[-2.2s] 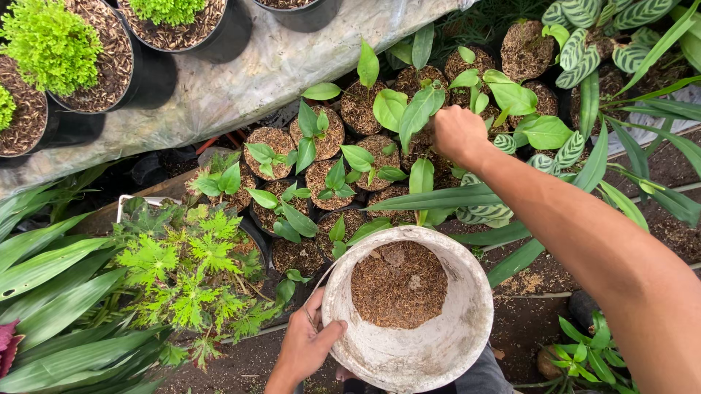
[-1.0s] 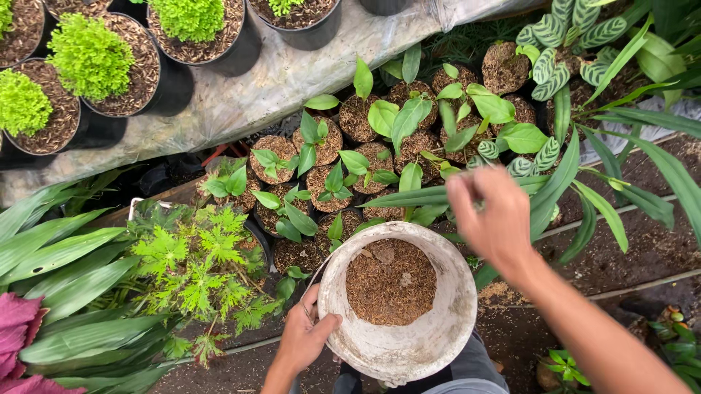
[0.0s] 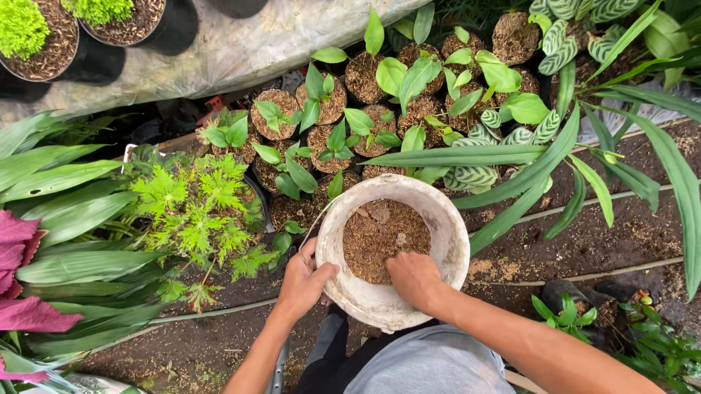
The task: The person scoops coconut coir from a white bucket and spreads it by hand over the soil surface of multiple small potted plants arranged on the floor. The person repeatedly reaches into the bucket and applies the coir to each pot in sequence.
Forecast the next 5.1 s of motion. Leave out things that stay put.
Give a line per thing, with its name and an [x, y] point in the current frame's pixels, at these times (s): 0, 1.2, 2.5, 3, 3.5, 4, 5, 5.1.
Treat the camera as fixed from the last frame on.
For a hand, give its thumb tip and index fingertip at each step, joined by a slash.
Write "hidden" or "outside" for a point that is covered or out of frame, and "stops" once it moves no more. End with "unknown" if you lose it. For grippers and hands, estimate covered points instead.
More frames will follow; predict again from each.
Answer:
white bucket of coconut coir: [392, 252] [391, 261] [388, 256] [386, 257] [396, 272] [396, 269] stops
left hand: [336, 266]/[337, 243] [333, 272]/[337, 243] [328, 272]/[330, 245] [324, 272]/[326, 242] [331, 279]/[335, 251] stops
right hand: [400, 274]/[401, 278] [392, 272]/[387, 264] [436, 93]/[437, 83] [440, 86]/[441, 82] [476, 82]/[483, 76] [482, 71]/[487, 71] [470, 75]/[473, 73] [475, 75]/[475, 74]

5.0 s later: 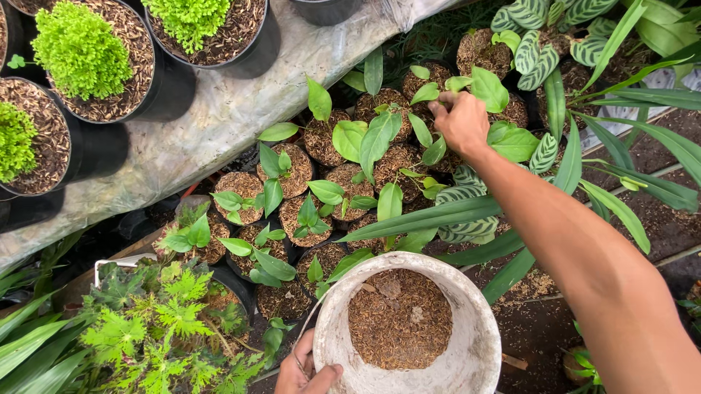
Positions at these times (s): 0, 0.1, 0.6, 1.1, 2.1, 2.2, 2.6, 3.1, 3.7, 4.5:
white bucket of coconut coir: [406, 334] [405, 332] [407, 316] [418, 317] [400, 294] [397, 296] [387, 291] [388, 294] [385, 295] [377, 296]
left hand: [334, 368]/[334, 325] [332, 368]/[332, 323] [339, 344]/[333, 300] [347, 335]/[348, 297] [331, 330]/[327, 294] [330, 331]/[326, 296] [322, 328]/[316, 292] [323, 332]/[316, 294] [320, 331]/[312, 293] [314, 331]/[305, 294]
right hand: [432, 104]/[435, 99] [437, 105]/[437, 102] [525, 245]/[516, 237] [596, 378]/[610, 372] [483, 112]/[470, 88] [481, 117]/[480, 99] [469, 132]/[477, 127] [462, 122]/[463, 111] [457, 150]/[465, 141] [469, 134]/[478, 131]

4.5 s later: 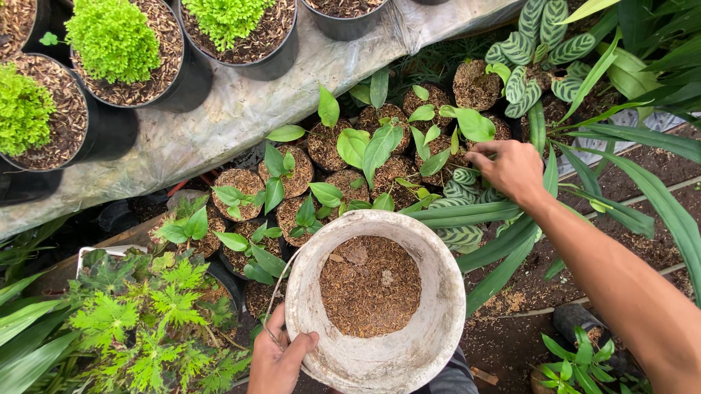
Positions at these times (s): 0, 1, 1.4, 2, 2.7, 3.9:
white bucket of coconut coir: [375, 302] [392, 306] [412, 336] [395, 328] [385, 315] [388, 322]
left hand: [312, 334]/[304, 297] [329, 337]/[322, 300] [344, 367]/[340, 329] [335, 371]/[329, 335] [327, 361]/[318, 325] [326, 349]/[326, 312]
right hand: [468, 155]/[475, 153] [595, 327]/[613, 331] [391, 347]/[383, 294] [389, 350]/[387, 326] [379, 342]/[379, 330] [376, 338]/[371, 320]

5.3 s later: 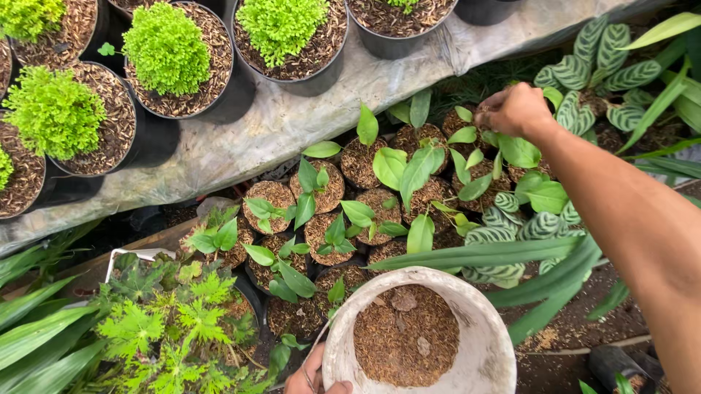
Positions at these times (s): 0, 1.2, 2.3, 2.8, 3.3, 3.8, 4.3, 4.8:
white bucket of coconut coir: [418, 352] [412, 350] [427, 328] [420, 340] [421, 344] [418, 335] [411, 341] [406, 343]
left hand: [346, 379]/[343, 337] [339, 378]/[337, 334] [361, 353]/[357, 315] [359, 364]/[354, 323] [353, 365]/[352, 325] [354, 363]/[352, 329] [347, 365]/[346, 330] [345, 367]/[343, 331]
right hand: [478, 120]/[486, 108] [476, 130]/[474, 135] [437, 340]/[434, 303] [436, 323]/[423, 292] [438, 321]/[431, 305] [430, 320]/[417, 307] [415, 328]/[408, 308] [473, 280]/[460, 263]

